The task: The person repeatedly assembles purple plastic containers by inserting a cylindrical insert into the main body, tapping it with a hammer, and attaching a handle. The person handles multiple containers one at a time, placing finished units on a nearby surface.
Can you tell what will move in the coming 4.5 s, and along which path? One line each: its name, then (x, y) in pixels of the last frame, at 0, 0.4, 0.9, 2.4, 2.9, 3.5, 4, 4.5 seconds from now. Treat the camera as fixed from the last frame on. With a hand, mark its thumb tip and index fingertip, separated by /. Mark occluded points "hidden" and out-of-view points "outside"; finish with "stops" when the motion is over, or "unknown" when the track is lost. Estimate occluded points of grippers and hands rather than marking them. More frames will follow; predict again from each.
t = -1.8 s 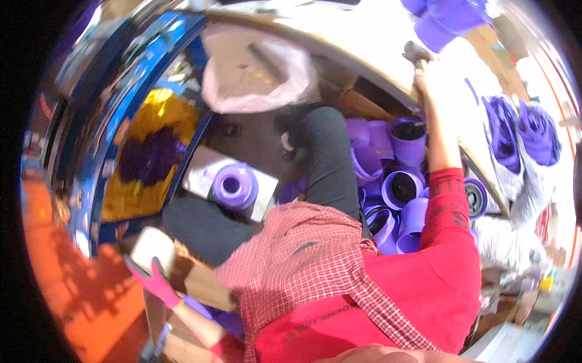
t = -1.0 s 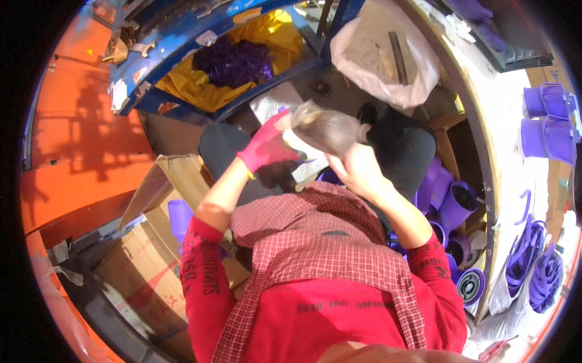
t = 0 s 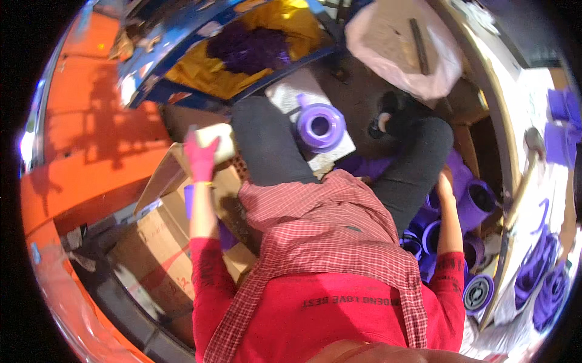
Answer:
white cylindrical block: (216, 142) (228, 167) stops
purple jug body: (320, 127) (320, 127) (328, 121) (355, 155) (351, 140) (431, 191) (417, 169) (407, 244)
purple cylindrical jug base: hidden (437, 223) (468, 190) (462, 218) (478, 190) (491, 235) (448, 166) hidden
purple U-shaped handle: (545, 211) (545, 211) (545, 211) (545, 211) (545, 211) (545, 211) (544, 200) (440, 96)
left hand: (216, 140)/(192, 129) (213, 122)/(202, 111) (290, 113)/(291, 91) (258, 98)/(275, 89) (242, 108)/(261, 90) (312, 154)/(304, 78) (349, 232)/(367, 205) (341, 168)/(337, 112)
right hand: (436, 169)/(436, 164) (469, 220)/(473, 207) (476, 211)/(477, 217) (515, 218)/(510, 156) (462, 213)/(464, 204) (480, 156)/(470, 155) (533, 204)/(538, 203) (430, 173)/(405, 144)

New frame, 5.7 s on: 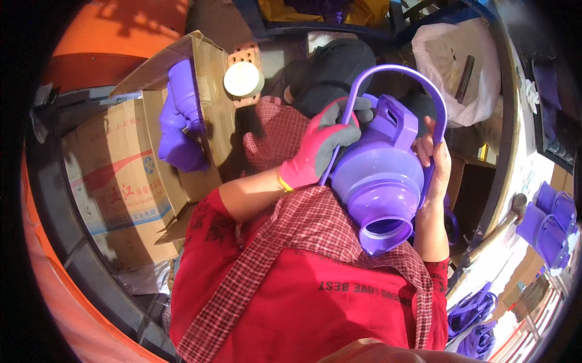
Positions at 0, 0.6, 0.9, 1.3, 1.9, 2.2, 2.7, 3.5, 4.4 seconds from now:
purple jug body: (377, 181) (397, 179) (394, 189) (393, 169) (501, 315) (526, 288) (535, 271) stops
purple cylindrical jug base: hidden hidden hidden (372, 128) (471, 281) (505, 256) (517, 253) stops
purple U-shaped handle: (400, 69) (426, 70) (473, 129) (429, 118) (485, 305) (514, 271) (525, 262) stops
purple jug body: hidden hidden hidden hidden hidden hidden (306, 22) (370, 56) (370, 56)
left hand: (355, 130)/(366, 103) (375, 129)/(362, 82) (391, 158)/(403, 92) (191, 121)/(186, 110) (224, 81)/(224, 77) (204, 67)/(204, 63) (191, 38)/(213, 20) (380, 94)/(393, 80) (422, 120)/(427, 118)
right hand: (445, 145)/(426, 118) (477, 158)/(482, 126) (423, 261)/(401, 215) (411, 102)/(411, 91) (504, 320)/(500, 322) (524, 277)/(524, 275) (537, 204)/(534, 200) (448, 121)/(484, 124) (425, 149)/(436, 150)

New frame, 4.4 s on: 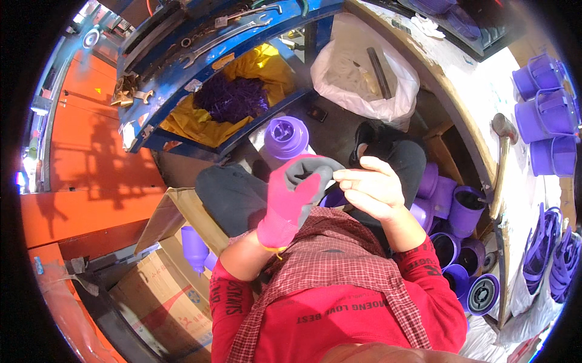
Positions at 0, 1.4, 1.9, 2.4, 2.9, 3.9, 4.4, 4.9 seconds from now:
purple jug body: (286, 138) (299, 163) (302, 167) (306, 167) (308, 168) (274, 112) (297, 164) (292, 153)
metal pipe: (379, 73) (349, 123) (316, 154) (314, 139) (313, 143) (379, 70) stops
left hand: (325, 173)/(331, 166) (301, 182)/(293, 146) (318, 188)/(301, 153) (325, 181)/(305, 155) (326, 182)/(310, 156) (287, 147)/(282, 119) (315, 192)/(299, 160) (322, 182)/(306, 148)
right hand: (343, 193)/(343, 191) (380, 102)/(369, 101) (299, 155)/(307, 152) (302, 137)/(308, 133) (295, 143)/(303, 144) (367, 64)/(368, 53) (365, 88)/(368, 88) (318, 184)/(309, 172)

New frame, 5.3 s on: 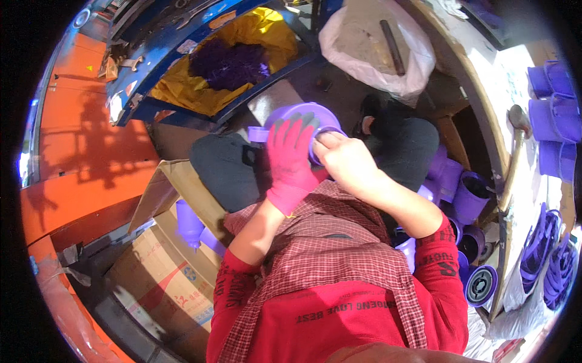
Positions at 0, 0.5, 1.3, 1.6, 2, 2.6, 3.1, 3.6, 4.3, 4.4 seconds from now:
purple jug body: (304, 130) (326, 137) (324, 107) (324, 108) (315, 136) (309, 139) (312, 134) (312, 143) (314, 134) (312, 135)
purple plastic ring: hidden hidden hidden hidden hidden (480, 5) (332, 140) (312, 145) (314, 135) (312, 137)
glass toaster oven door: outside outside outside outside outside (464, 0) hidden hidden hidden hidden
left hand: (328, 158)/(315, 123) (260, 93)/(258, 84) (240, 99)/(235, 89) (300, 134)/(305, 86) (315, 156)/(305, 130) (307, 160)/(298, 136) (315, 182)/(286, 127) (299, 169)/(293, 127) (296, 137)/(287, 105) (266, 116)/(250, 90)
right hand: (323, 159)/(318, 146) (336, 139)/(329, 129) (336, 131)/(326, 117) (320, 128)/(316, 119) (446, 81)/(449, 69) (484, 18)/(484, 17) (371, 125)/(367, 112) (323, 164)/(336, 137) (328, 152)/(339, 126) (337, 144)/(347, 120)

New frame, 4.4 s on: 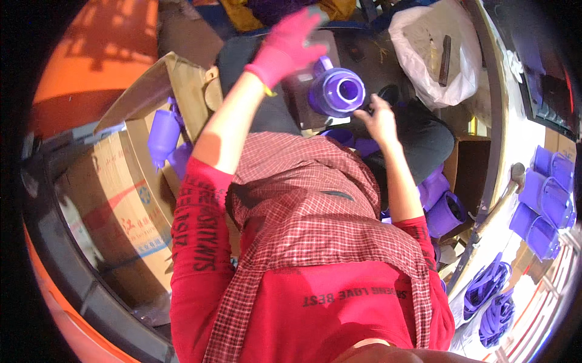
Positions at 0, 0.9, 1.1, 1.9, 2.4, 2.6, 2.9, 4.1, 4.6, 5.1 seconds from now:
wooden-handled hammer: (509, 192) (478, 202) (466, 206) (385, 97) (512, 174) (507, 184) stops
white cylindrical block: (213, 94) (260, 22) (385, 108) (339, 83) (344, 42) (208, 33) (208, 46) (210, 95) stops
left hand: (314, 51)/(312, 20) (225, 28)/outside (342, 96)/(382, 68) (327, 99)/(339, 62) (317, 70)/(321, 4) (218, 48)/(183, 19) (223, 94)/(214, 74) unknown
right hand: (357, 112)/(376, 95) (516, 172)/(520, 172) (488, 162)/(486, 152) (375, 108)/(389, 100) (508, 164)/(520, 162) (401, 101)/(389, 82) (378, 103)/(365, 84) unknown

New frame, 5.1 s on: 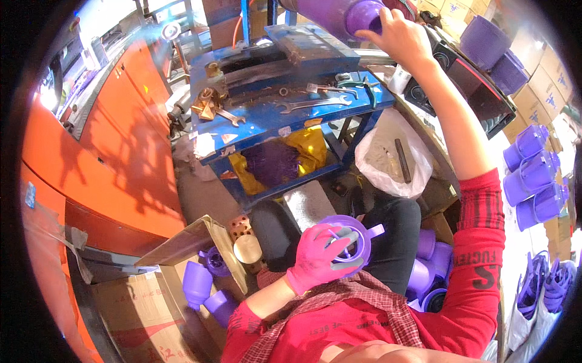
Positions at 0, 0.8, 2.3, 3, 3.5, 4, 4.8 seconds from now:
purple jug body: (344, 245) (328, 212) (327, 219) (319, 172) (331, 215) (351, 209) (345, 219)
metal pipe: (403, 161) (403, 161) (343, 201) (395, 162) (401, 163) stops
left hand: (351, 264)/(352, 237) (330, 214)/(317, 196) (336, 233)/(320, 207) (330, 196)/(330, 178) (333, 232)/(323, 202) (359, 228)/(351, 198) (358, 242)/(356, 214)
right hand: (364, 30)/(388, 16) (391, 83)/(398, 79) (338, 191)/(345, 195) (391, 177)/(389, 170) (374, 160)/(372, 157) (376, 222)/(369, 209) (360, 245)/(354, 237)

